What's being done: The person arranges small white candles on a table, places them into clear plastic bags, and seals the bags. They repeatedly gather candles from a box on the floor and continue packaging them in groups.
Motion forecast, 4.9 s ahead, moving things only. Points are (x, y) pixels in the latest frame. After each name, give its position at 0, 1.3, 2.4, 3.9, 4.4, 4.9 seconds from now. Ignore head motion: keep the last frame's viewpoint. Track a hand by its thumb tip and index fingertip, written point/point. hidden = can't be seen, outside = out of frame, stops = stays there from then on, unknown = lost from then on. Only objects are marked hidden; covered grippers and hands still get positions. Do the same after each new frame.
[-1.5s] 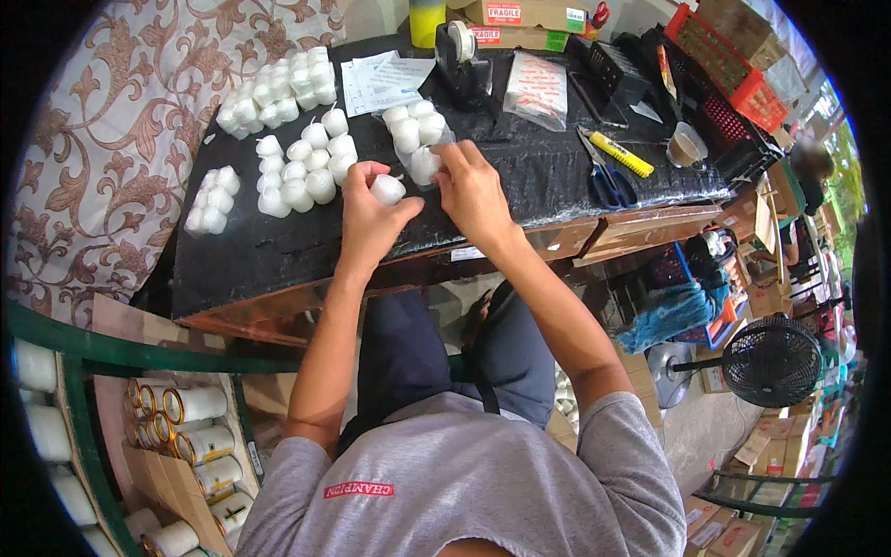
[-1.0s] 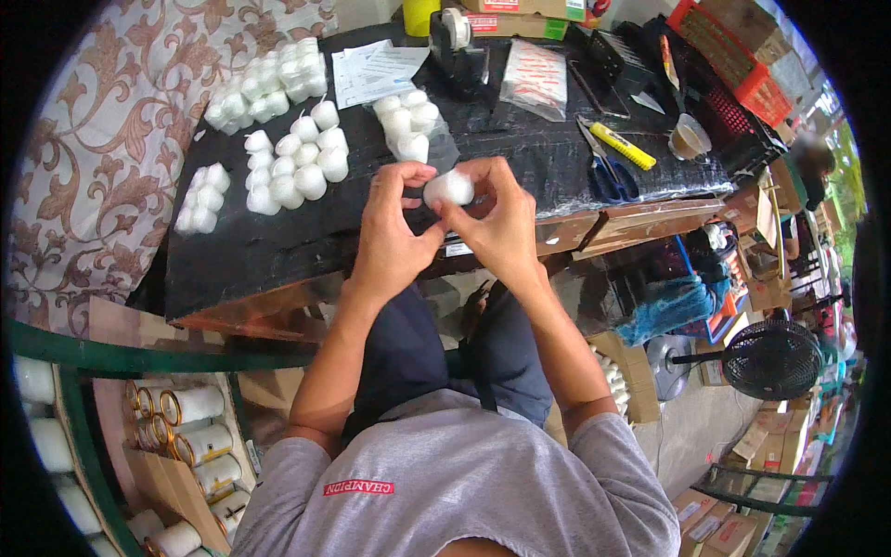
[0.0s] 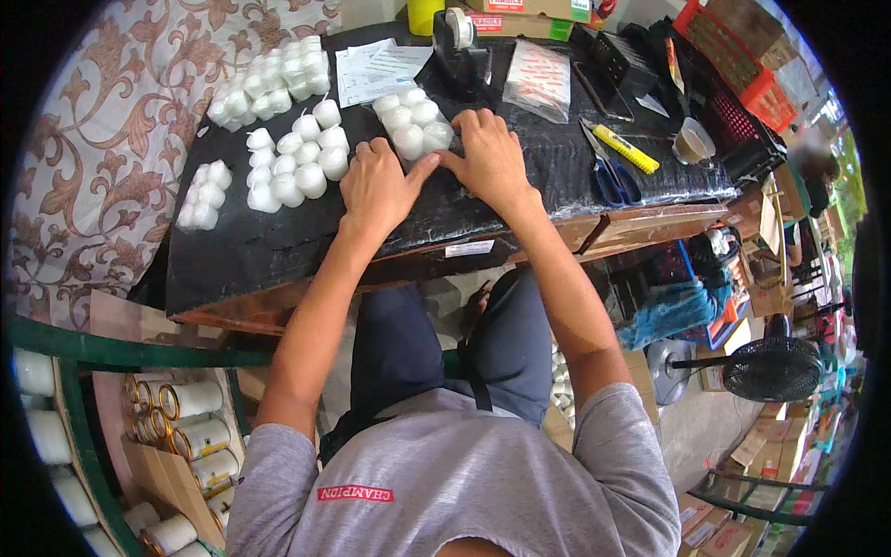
clear plastic bag of white candles: (414, 125) (395, 120) (407, 139) (417, 137) (425, 157) (409, 198)
small white candle: (437, 135) (437, 135) (437, 135) (437, 135) (432, 164) (427, 195)
small white candle: (408, 141) (408, 141) (408, 141) (408, 141) (402, 169) (396, 200)
left hand: (433, 160)/(385, 156) (406, 151)/(414, 146) (454, 30)/(471, 22) (372, 143)/(410, 108) (395, 173)/(433, 180) (395, 254)/(411, 245)
right hand: (442, 152)/(464, 126) (430, 151)/(424, 130) (468, 42)/(470, 46) (436, 210)/(441, 193) (480, 206)/(476, 193) (460, 224)/(455, 219)

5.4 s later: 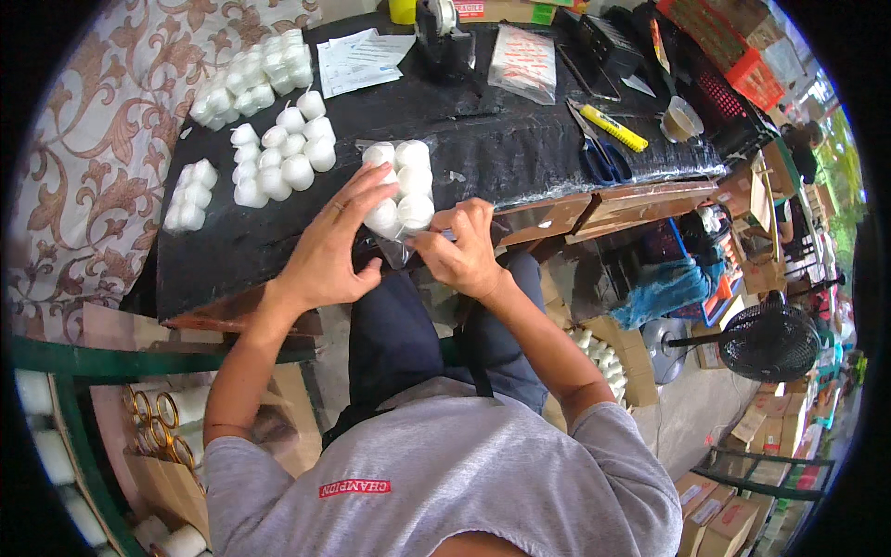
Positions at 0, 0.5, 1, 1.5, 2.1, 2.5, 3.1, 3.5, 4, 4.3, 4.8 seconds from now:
clear plastic bag of white candles: (398, 188) (408, 197) (408, 197) (411, 198) (408, 198) (412, 193) (401, 187) (402, 178) (422, 155) (399, 160) (393, 166)
small white candle: (415, 212) (431, 226) (429, 220) (431, 221) (432, 218) (437, 217) hidden hidden hidden hidden hidden
small white candle: (383, 217) (390, 224) (397, 232) (398, 229) (399, 228) (402, 225) hidden hidden hidden hidden hidden
left hand: (372, 251)/(398, 186) (403, 247)/(412, 223) (411, 253)/(387, 264) (417, 250)/(392, 236) (418, 249)/(397, 210) (411, 246)/(429, 225) (366, 214)/(364, 185) (388, 189)/(403, 155) (447, 184)/(438, 146) (426, 187)/(407, 146) (413, 182)/(398, 137)
right hand: (425, 244)/(423, 242) (424, 247)/(430, 235) (459, 244)/(448, 237) (456, 9)/(462, 8) (452, 217)/(474, 200) (436, 266)/(461, 252) (420, 210)/(434, 165) (473, 192)/(469, 164) (456, 23)/(460, 30) (447, 19)/(451, 23) (491, 82)/(498, 85)

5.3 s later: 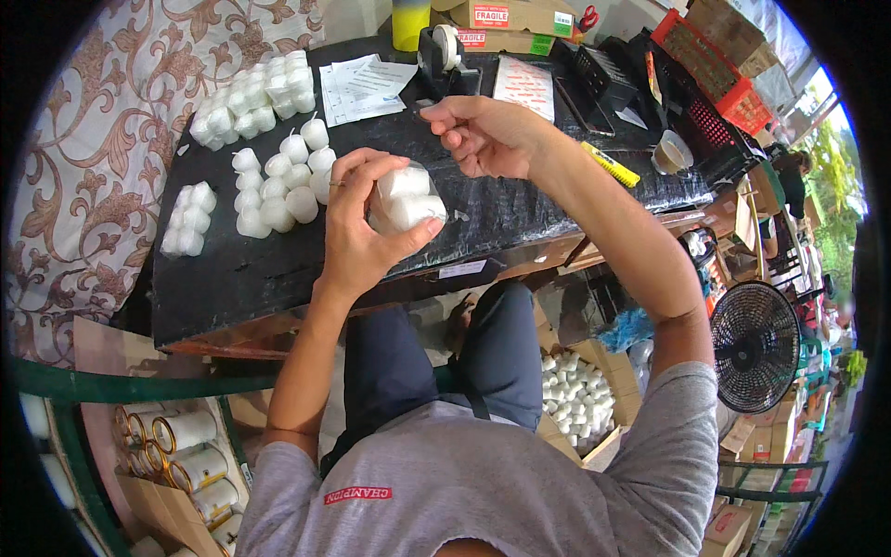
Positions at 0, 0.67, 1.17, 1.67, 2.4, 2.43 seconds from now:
clear plastic bag of white candles: (406, 199) (418, 212) (409, 206) (418, 211) (214, 59) (205, 62)
left hand: (428, 222)/(404, 162) (445, 233)/(421, 179) (428, 207)/(405, 168) (412, 200)/(411, 162) (224, 67)/(194, 56) (215, 70)/(186, 56)
right hand: (422, 111)/(440, 126) (405, 163)/(441, 169) (432, 189)/(431, 188) (421, 232)/(446, 210) (523, 212)/(519, 196) (525, 209)/(521, 194)

